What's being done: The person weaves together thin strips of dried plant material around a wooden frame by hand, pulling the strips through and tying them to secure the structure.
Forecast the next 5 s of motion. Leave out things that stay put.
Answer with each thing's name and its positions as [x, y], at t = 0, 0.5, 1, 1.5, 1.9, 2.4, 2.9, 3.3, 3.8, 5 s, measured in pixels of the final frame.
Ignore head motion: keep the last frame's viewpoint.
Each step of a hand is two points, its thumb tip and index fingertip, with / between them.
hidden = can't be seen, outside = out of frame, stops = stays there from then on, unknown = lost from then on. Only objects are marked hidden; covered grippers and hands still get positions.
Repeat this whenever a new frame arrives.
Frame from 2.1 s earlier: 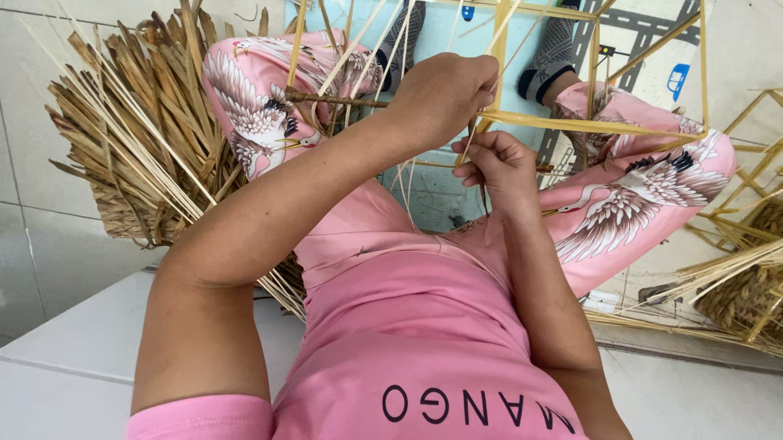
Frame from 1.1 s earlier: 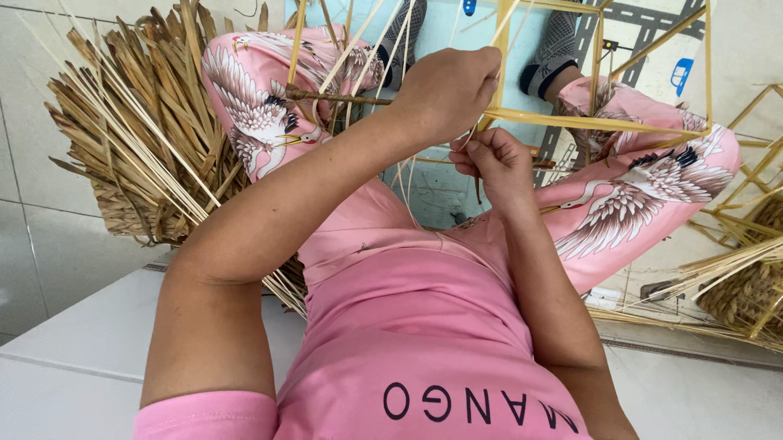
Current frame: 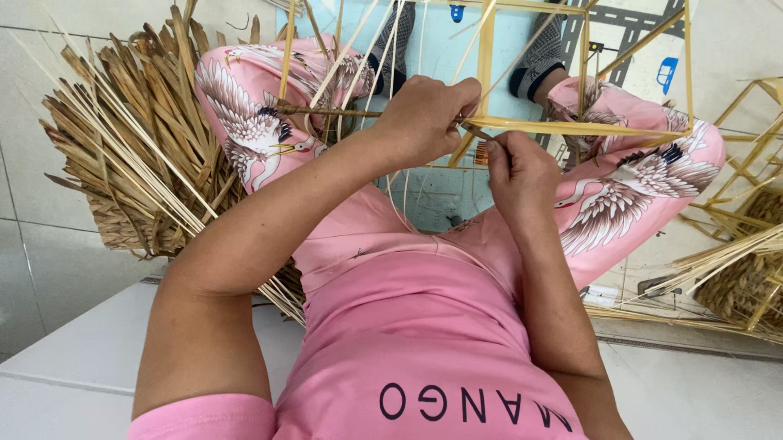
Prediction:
brown dried plant strip: [480, 132] [490, 98] [467, 116] [488, 129] [483, 86] [475, 123] [489, 124] [487, 105] [488, 129] [517, 112]
thin pale reed: [473, 43] [443, 118] [470, 54] [459, 48] [239, 164] [485, 269] [390, 228] [396, 189] [479, 15] [478, 30]
left hand: [454, 131]/[461, 111] [465, 128]/[464, 111] [466, 120]/[462, 110] [464, 126]/[464, 111] [476, 115]/[478, 102] [477, 111]/[469, 100] [469, 114]/[464, 101] [464, 117]/[461, 102] [479, 110]/[485, 104] [490, 110]/[496, 106]
right hand: [491, 142]/[495, 148] [507, 106]/[488, 104] [496, 139]/[491, 132] [508, 138]/[497, 144] [537, 65]/[475, 93] [485, 142]/[476, 139] [497, 135]/[503, 138] [504, 93]/[514, 94] [483, 138]/[493, 125] [528, 108]/[544, 107]

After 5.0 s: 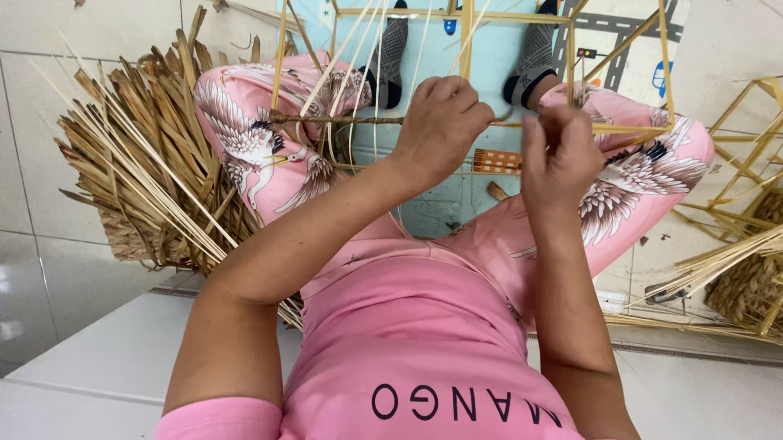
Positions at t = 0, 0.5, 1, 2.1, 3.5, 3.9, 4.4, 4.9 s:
yellow rectangular basket frame: [466, 66] [466, 67] [470, 68] [482, 60] [464, 88] stops
brown dried plant strip: [508, 123] [491, 131] [478, 122] [483, 113] [469, 139] [472, 140] [478, 140] [484, 140]
thin pale reed: hidden hidden hidden [146, 207] [523, 87] [515, 79] [522, 80] [501, 97]
left hand: [482, 122]/[488, 118] [480, 133]/[483, 127] [244, 138]/[222, 123] [180, 228]/[183, 225] [543, 44]/[544, 28] [507, 96]/[496, 98] [495, 116]/[481, 121] [480, 147]/[480, 135]
right hand: [519, 120]/[534, 118] [491, 139]/[494, 135] [503, 130]/[505, 134] [509, 125]/[512, 130] [489, 143]/[490, 145] [486, 136]/[479, 133] [496, 148]/[490, 151] [497, 139]/[502, 135]

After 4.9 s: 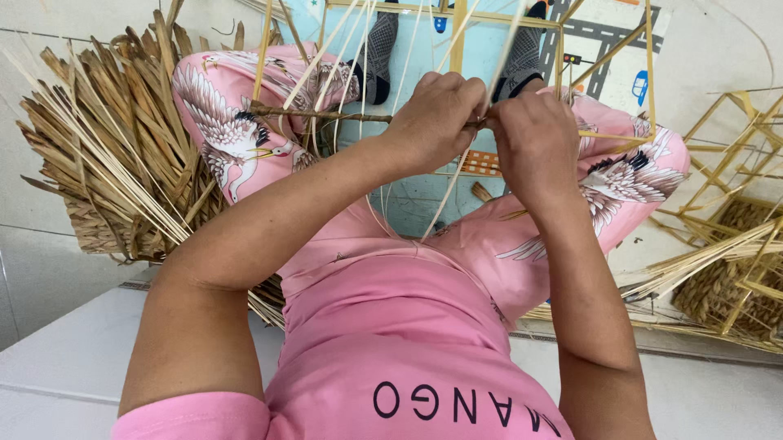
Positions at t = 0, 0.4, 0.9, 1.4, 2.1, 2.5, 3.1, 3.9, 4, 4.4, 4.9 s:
yellow rectangular basket frame: [456, 66] [456, 70] [454, 69] [460, 60] [474, 18] [478, 18] [480, 22] [481, 32] [484, 35] [475, 61] [475, 61]
brown dried plant strip: [477, 122] [491, 122] [488, 132] [488, 133] [489, 134] [479, 134] [483, 135] [485, 134] [487, 137] [494, 137] hidden
long brown dried plant strip: hidden hidden hidden hidden hidden hidden hidden hidden [185, 212] [456, 200] [421, 222]
thin pale reed: [495, 79] [499, 81] [507, 86] [515, 88] [536, 77] [538, 71] [541, 69] [537, 83] [538, 86] [519, 94] [514, 66]
left hand: [472, 131]/[473, 118] [484, 114]/[485, 89] [485, 122]/[478, 120] [486, 123]/[495, 115] [467, 116]/[472, 98] [181, 135]/[187, 128] [161, 146]/[156, 144] unknown
right hand: [491, 120]/[496, 116] [496, 113]/[499, 109] [525, 115]/[532, 112] [500, 137]/[509, 136] [505, 151]/[498, 147] [504, 149]/[496, 148] [507, 153]/[500, 149] [509, 153]/[501, 148] [509, 153]/[502, 148] [515, 161]/[501, 150] [515, 159]/[500, 153]

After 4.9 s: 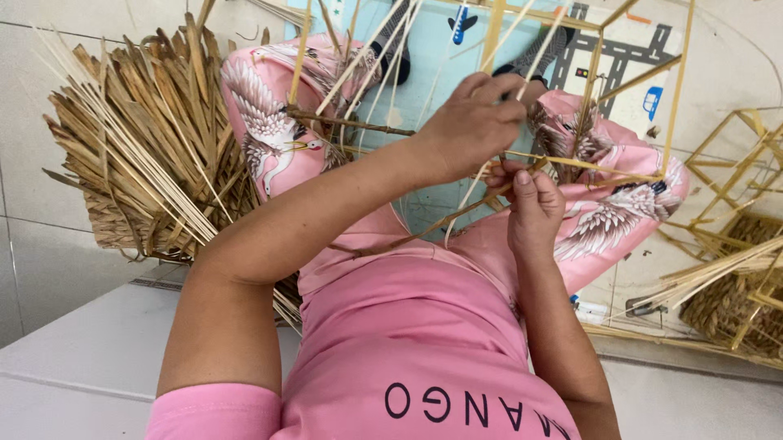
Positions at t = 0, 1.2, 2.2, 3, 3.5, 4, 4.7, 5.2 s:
long brown dried plant strip: [428, 231] [610, 181] [629, 181] [554, 193] [623, 175] [688, 158] [642, 137] [553, 151]
thin pale reed: [526, 83] [505, 80] [495, 56] [492, 52] [489, 53] [478, 55] [478, 55] [487, 56]
left hand: [501, 149]/[499, 143] [491, 160]/[492, 153] [506, 155]/[502, 153] [509, 163]/[509, 157] [507, 145]/[502, 130] [503, 156]/[496, 159] [487, 159]/[494, 156] [495, 155]/[506, 152]
right hand: [523, 173]/[509, 166] [520, 162]/[522, 157] [520, 151]/[527, 153] [560, 157]/[534, 145] unknown

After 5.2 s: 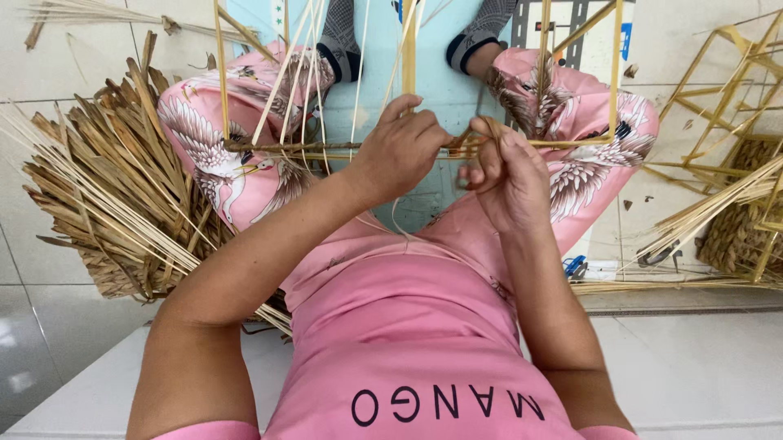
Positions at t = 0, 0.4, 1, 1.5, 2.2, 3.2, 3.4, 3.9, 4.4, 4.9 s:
yellow rectangular basket frame: [409, 68] [408, 70] [404, 73] [404, 74] [399, 80] [400, 65] [396, 63] [400, 65] [389, 77] [388, 81]
long brown dried plant strip: [492, 130] [534, 71] [477, 168] [502, 207] [526, 202] [543, 222] [545, 222] [548, 223] [550, 227] [555, 228]
thin pale reed: [403, 49] [400, 51] [419, 55] [425, 52] [424, 43] [426, 66] stops
thin pale reed: hidden hidden hidden hidden hidden [164, 200] [164, 200] [167, 181] [396, 221] [389, 160]
left hand: [435, 145]/[444, 141] [444, 145]/[445, 147] [462, 136]/[446, 150] [463, 127]/[445, 158] [446, 156]/[452, 153] [215, 235]/[206, 246] [225, 240]/[222, 244] [186, 193]/[196, 197] [280, 176]/[289, 169] [117, 84]/[102, 56]
right hand: [506, 140]/[483, 141] [678, 82]/[579, 74] [484, 179]/[473, 164] [512, 234]/[518, 211] [652, 233]/[663, 220] [480, 151]/[465, 141] [479, 150]/[464, 140] [480, 154]/[465, 144] [509, 149]/[480, 155] [461, 208]/[455, 204]

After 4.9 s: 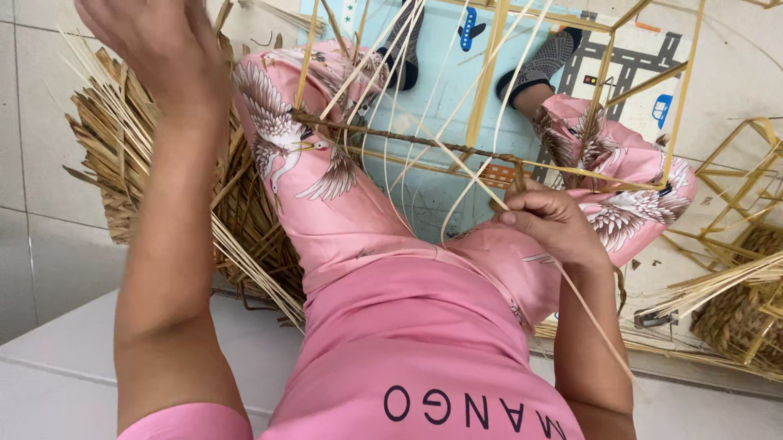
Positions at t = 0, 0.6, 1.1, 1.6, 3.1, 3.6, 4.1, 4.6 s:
long brown dried plant strip: [612, 266] [612, 266] [612, 266] [595, 259] [612, 269] [617, 270] [615, 268] [609, 258]
thin pale reed: [459, 161] [449, 80] [495, 85] [527, 65] [582, 103] [560, 102] [564, 101] [568, 122]
left hand: [223, 31]/[221, 1] [466, 111]/[469, 113] [506, 155]/[507, 153] outside/[526, 21] [536, 143]/[529, 139] [531, 143]/[522, 142] [534, 137]/[528, 135] [524, 150]/[519, 145]
right hand: [503, 225]/[498, 219] [502, 198]/[484, 209] [508, 193]/[485, 204] [518, 169]/[512, 169] [517, 154]/[508, 150] [514, 157]/[503, 154] [511, 154]/[501, 150] [535, 156]/[529, 167]

